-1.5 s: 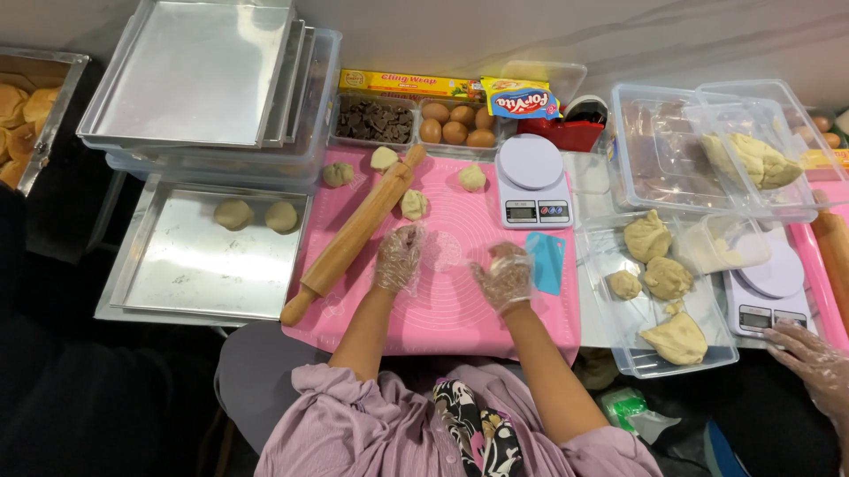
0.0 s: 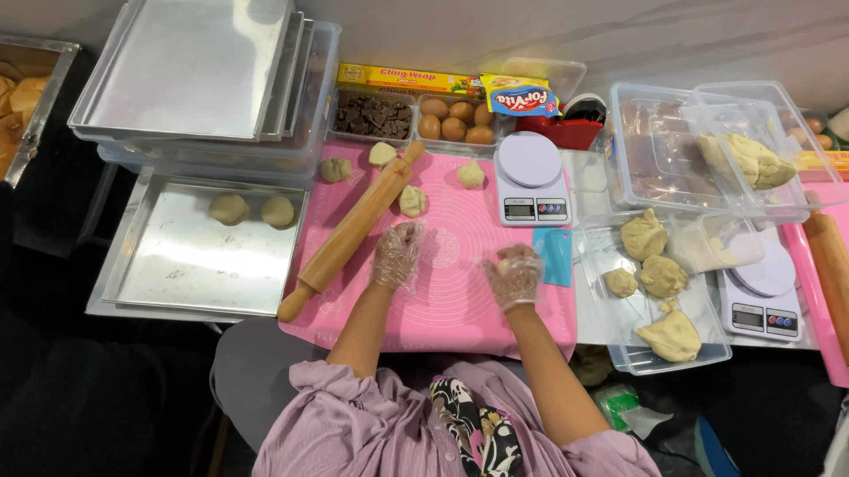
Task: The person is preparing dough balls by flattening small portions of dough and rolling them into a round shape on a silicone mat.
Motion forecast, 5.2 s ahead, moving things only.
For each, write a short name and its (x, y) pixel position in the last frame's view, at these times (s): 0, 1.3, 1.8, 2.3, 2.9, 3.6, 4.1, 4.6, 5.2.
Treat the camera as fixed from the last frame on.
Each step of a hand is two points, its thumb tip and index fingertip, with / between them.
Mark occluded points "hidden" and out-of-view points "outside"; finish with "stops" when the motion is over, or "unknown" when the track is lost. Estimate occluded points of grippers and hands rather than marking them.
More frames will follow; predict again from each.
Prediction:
smooth pale dough ball: hidden (479, 282) (500, 264) (473, 288) (491, 264) (487, 263) (475, 261) stops
left hand: (416, 239)/(415, 228) (420, 241)/(415, 231) (417, 231)/(413, 221) (417, 230)/(411, 220) (414, 236)/(412, 226) (458, 265)/(466, 244) (450, 271)/(458, 257) (474, 290)/(472, 252) (462, 282)/(468, 255)
right hand: (477, 266)/(493, 260) (461, 284)/(467, 270) (468, 269)/(486, 250) (454, 292)/(462, 273) (467, 267)/(479, 250) (465, 293)/(507, 257) (465, 286)/(499, 245) (460, 286)/(491, 246) (468, 298)/(493, 259)

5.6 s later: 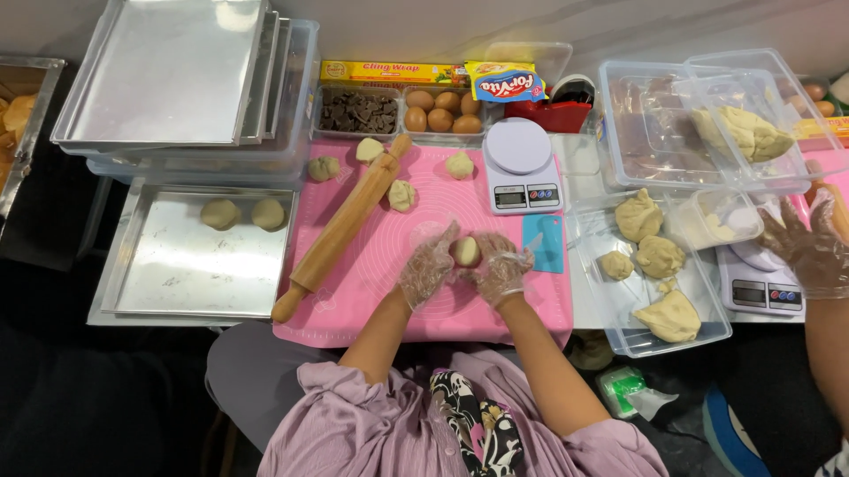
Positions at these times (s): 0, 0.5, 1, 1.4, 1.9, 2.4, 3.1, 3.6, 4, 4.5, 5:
left hand: (452, 259)/(456, 225) (464, 265)/(460, 231) (467, 278)/(463, 241) (451, 267)/(443, 224) (443, 258)/(452, 226) (453, 269)/(444, 233) (446, 266)/(443, 225) (441, 262)/(441, 233) (448, 268)/(439, 226) (461, 282)/(452, 235) (444, 275)/(446, 226)
right hand: (464, 272)/(475, 236) (471, 275)/(477, 243) (462, 283)/(478, 253) (456, 269)/(481, 230) (457, 275)/(483, 235) (449, 278)/(486, 232) (457, 273)/(485, 228) (451, 288)/(460, 242) (452, 286)/(457, 241) (459, 283)/(492, 244) (463, 277)/(475, 241)

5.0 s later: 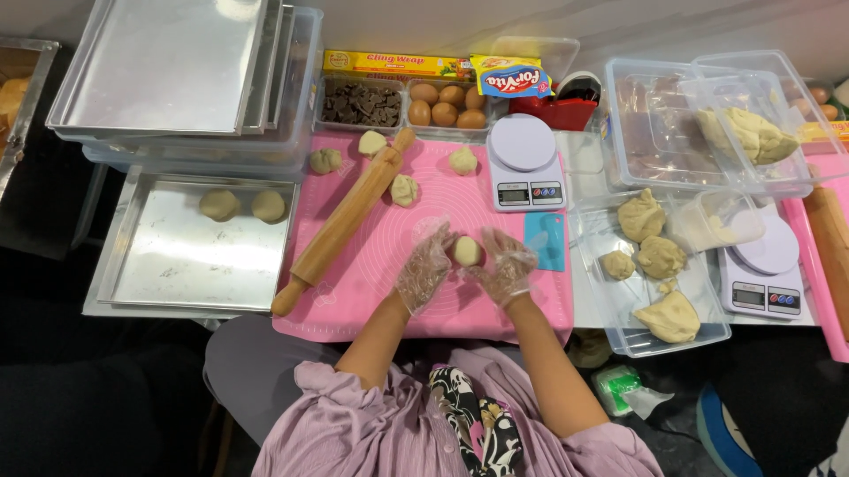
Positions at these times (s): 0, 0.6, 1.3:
right hand: (465, 272)/(477, 236) (451, 274)/(487, 242) (458, 274)/(455, 241)

